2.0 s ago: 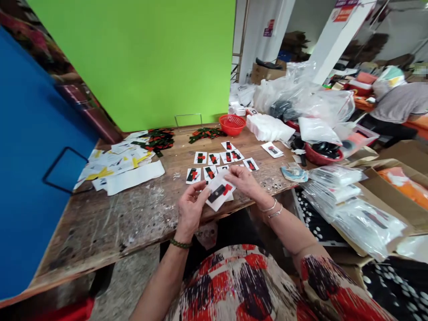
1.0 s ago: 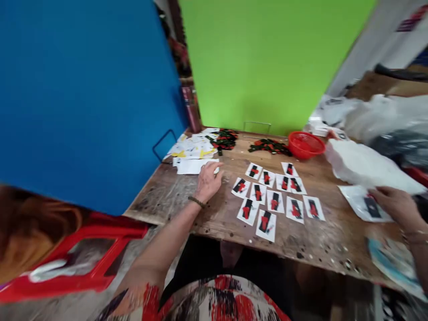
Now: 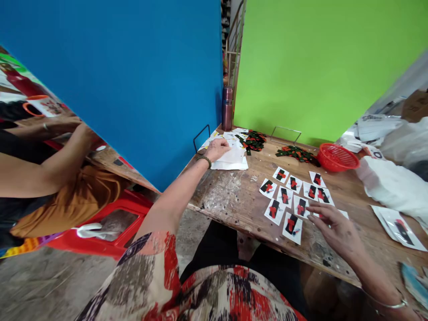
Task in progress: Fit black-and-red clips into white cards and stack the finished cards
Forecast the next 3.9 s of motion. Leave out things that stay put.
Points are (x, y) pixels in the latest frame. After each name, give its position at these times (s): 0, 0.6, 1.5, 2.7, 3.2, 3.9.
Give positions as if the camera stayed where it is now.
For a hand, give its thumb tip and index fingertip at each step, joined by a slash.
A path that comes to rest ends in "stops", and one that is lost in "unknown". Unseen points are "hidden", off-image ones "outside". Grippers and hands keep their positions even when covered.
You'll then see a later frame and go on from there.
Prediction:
white pouch with clear front: (229, 159) (256, 191) (269, 190) (273, 189) (274, 190) (278, 189)
left hand: (230, 150)/(229, 151) (259, 184)/(253, 183) (265, 205)/(263, 201) (260, 202)/(257, 203) (261, 201)/(259, 203) (265, 199)/(260, 190)
right hand: (309, 215)/(306, 210) (273, 192)/(274, 193) (261, 203)/(262, 208) (265, 203)/(262, 200) (266, 200)/(263, 202) (276, 196)/(272, 194)

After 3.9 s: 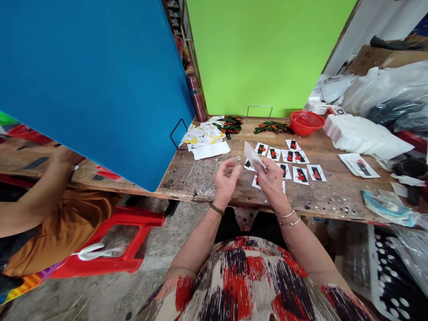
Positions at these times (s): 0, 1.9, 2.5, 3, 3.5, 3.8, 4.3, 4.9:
white pouch with clear front: (254, 158) (234, 155) (228, 156) (228, 155) (230, 158) (236, 159) (240, 161) (242, 162)
white card with black-and-red clip: (293, 144) (293, 144) hidden hidden (261, 164) (257, 173) (255, 175) (253, 170)
left hand: (244, 169)/(240, 164) (237, 148)/(242, 149) (230, 149)/(235, 147) (230, 149)/(234, 147) (230, 148)/(236, 149) (236, 147)/(242, 149) (242, 150)/(245, 151) (245, 154)/(248, 154)
right hand: (254, 164)/(251, 164) (294, 145)/(296, 146) unknown

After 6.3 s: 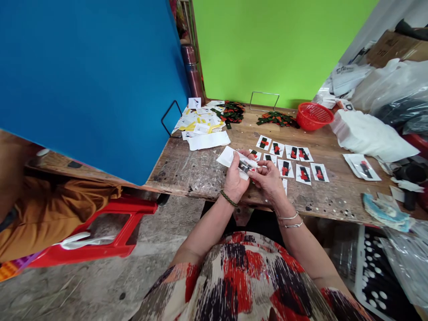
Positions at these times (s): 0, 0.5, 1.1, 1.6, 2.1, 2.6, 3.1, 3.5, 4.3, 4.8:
white pouch with clear front: (237, 163) (232, 162) (232, 162) (230, 165) (242, 166) (237, 172) (233, 171) stops
white card with black-and-red clip: (245, 168) (241, 167) (241, 167) (235, 165) (245, 166) (241, 170) stops
left hand: (236, 151)/(242, 152) (234, 150)/(240, 151) (235, 151)/(239, 149) (235, 153)/(242, 152) (240, 164)/(239, 160) (251, 178)/(246, 172) (248, 179)/(244, 176) stops
right hand: (247, 171)/(258, 165) (248, 168)/(254, 170) (247, 168)/(254, 170) (242, 164)/(247, 166) (250, 166)/(261, 169) (250, 169)/(252, 169) (251, 168)/(255, 166) (252, 169)/(254, 166) (255, 161)/(258, 158) (255, 158)/(258, 157)

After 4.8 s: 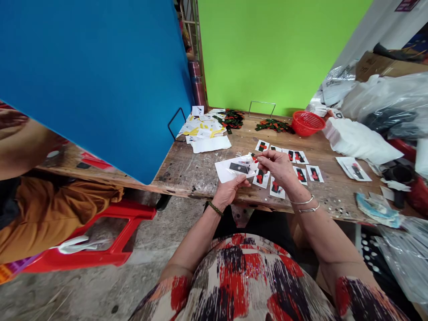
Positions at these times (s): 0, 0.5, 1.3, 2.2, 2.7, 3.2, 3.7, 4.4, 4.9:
white pouch with clear front: (235, 169) (235, 169) (235, 170) (244, 165) (252, 164) (255, 169) (258, 175) (255, 177) (254, 179)
white card with black-and-red clip: (239, 168) (239, 168) (240, 169) (240, 164) (250, 164) (251, 169) (253, 175) (251, 177) (250, 179)
left hand: (247, 175)/(244, 176) (248, 176)/(244, 175) (248, 175)/(245, 173) (251, 172)/(247, 170) (261, 172)/(254, 169) (265, 176)/(259, 174) (270, 185)/(262, 178) (268, 192)/(264, 186) (270, 196)/(265, 189)
right hand: (255, 157)/(258, 157) (254, 160)/(256, 158) (251, 163)/(254, 161) (253, 164)/(256, 166) (345, 184)/(348, 181) unknown

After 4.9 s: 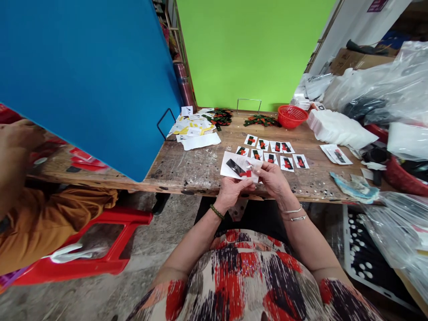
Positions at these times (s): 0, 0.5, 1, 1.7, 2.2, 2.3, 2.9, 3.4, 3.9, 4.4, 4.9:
white pouch with clear front: (241, 168) (244, 171) (246, 174) (295, 167) (312, 163) (316, 162) (338, 156) stops
white card with black-and-red clip: (237, 168) (238, 172) (242, 177) (297, 171) (314, 166) (318, 165) (341, 158) stops
white pouch with clear front: hidden hidden hidden hidden hidden (208, 136) (207, 140) (213, 130) (216, 158) (215, 159) (222, 162)
left hand: (255, 180)/(251, 176) (244, 173)/(242, 171) (249, 174)/(244, 167) (282, 153)/(281, 152) (219, 141)/(221, 138) (210, 139)/(210, 136) (206, 141)/(206, 143) (203, 125)/(205, 129) (210, 153)/(213, 150) (222, 168)/(221, 170) (221, 170)/(220, 173)
right hand: (251, 169)/(253, 169) (254, 169)/(258, 168) (258, 165)/(259, 168) (303, 146)/(303, 149) unknown

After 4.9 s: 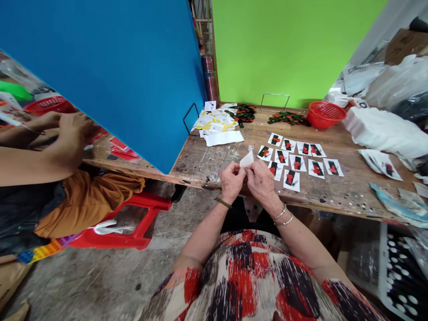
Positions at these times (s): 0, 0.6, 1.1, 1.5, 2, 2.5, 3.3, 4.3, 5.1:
white pouch with clear front: (247, 160) (250, 160) (238, 167) (241, 167) (250, 166) (248, 169) (250, 162) stops
white card with black-and-red clip: (333, 168) (333, 168) (333, 168) (333, 168) (333, 168) (332, 166) (303, 169) (269, 182) (271, 183)
left hand: (244, 169)/(243, 172) (255, 175)/(253, 174) (245, 163)/(249, 161) (248, 159)/(251, 159) (256, 160)/(260, 158) (255, 162)/(258, 160) (254, 151)/(257, 152) (255, 150)/(256, 149) (258, 152)/(256, 146)
right hand: (249, 168)/(247, 173) (259, 161)/(253, 157) (251, 168)/(251, 158) (279, 174)/(278, 162) (329, 168)/(341, 169) (330, 169)/(332, 165) (300, 173)/(303, 165) (266, 186)/(270, 177) (269, 187)/(271, 179)

